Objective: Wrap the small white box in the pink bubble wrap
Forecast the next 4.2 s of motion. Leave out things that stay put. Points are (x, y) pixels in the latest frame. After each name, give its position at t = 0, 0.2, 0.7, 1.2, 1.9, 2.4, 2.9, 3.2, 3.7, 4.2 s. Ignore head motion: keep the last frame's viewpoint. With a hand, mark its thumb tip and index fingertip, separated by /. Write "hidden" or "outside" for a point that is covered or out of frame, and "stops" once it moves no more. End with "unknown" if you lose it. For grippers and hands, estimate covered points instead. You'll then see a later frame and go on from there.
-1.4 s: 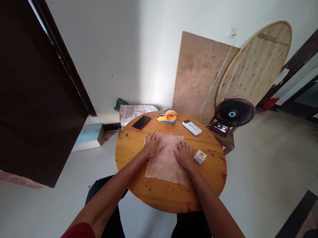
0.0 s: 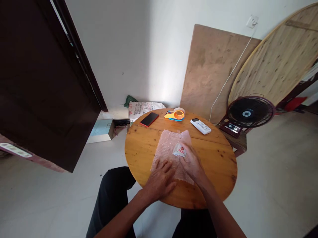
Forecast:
pink bubble wrap sheet: (173, 155) (173, 155) (173, 155) (176, 146) (176, 145) (177, 147) (176, 146) (172, 147) (172, 148) (176, 147)
left hand: (175, 184)/(177, 170) (175, 184)/(177, 170) (168, 175)/(172, 169) (171, 164)/(174, 164) (176, 151)/(175, 152) (175, 152)/(175, 153) (173, 151)/(174, 149) (159, 149)/(159, 147) (162, 152)/(159, 155) (174, 150)/(173, 151)
right hand: (181, 156)/(179, 143) (181, 161)/(179, 147) (180, 161)/(182, 147) (183, 159)/(184, 147) (184, 154)/(182, 155) (184, 154)/(184, 154) (181, 158)/(178, 155) stops

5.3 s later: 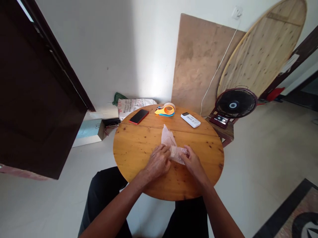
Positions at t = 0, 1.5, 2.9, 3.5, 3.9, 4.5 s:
pink bubble wrap sheet: (172, 147) (174, 146) (168, 140) (167, 139) (168, 142) (169, 141)
left hand: (167, 160)/(172, 157) (167, 159)/(172, 155) (167, 159)/(172, 157) (169, 151)/(165, 152) stops
right hand: (181, 153)/(183, 146) (185, 151)/(182, 148) (172, 149)/(173, 139) (171, 156)/(171, 142) (177, 138)/(178, 142) (175, 135)/(175, 141)

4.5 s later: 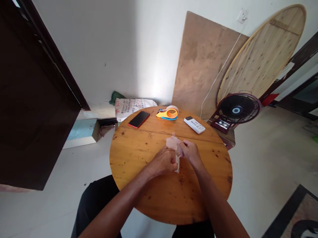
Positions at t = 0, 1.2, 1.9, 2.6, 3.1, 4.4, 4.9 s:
pink bubble wrap sheet: (174, 150) (173, 150) (173, 151) (171, 158) (171, 166) (173, 161) (176, 162)
left hand: (174, 164)/(173, 165) (174, 164)/(178, 163) (173, 163)/(178, 159) (169, 161)/(167, 146) (166, 170)/(172, 161) (169, 159)/(166, 149) (175, 166)/(177, 157)
right hand: (180, 143)/(180, 149) (171, 142)/(175, 144) (177, 150)/(178, 151) (179, 160)/(176, 161) (179, 173)/(170, 167) (174, 164)/(172, 152) (179, 154)/(174, 157)

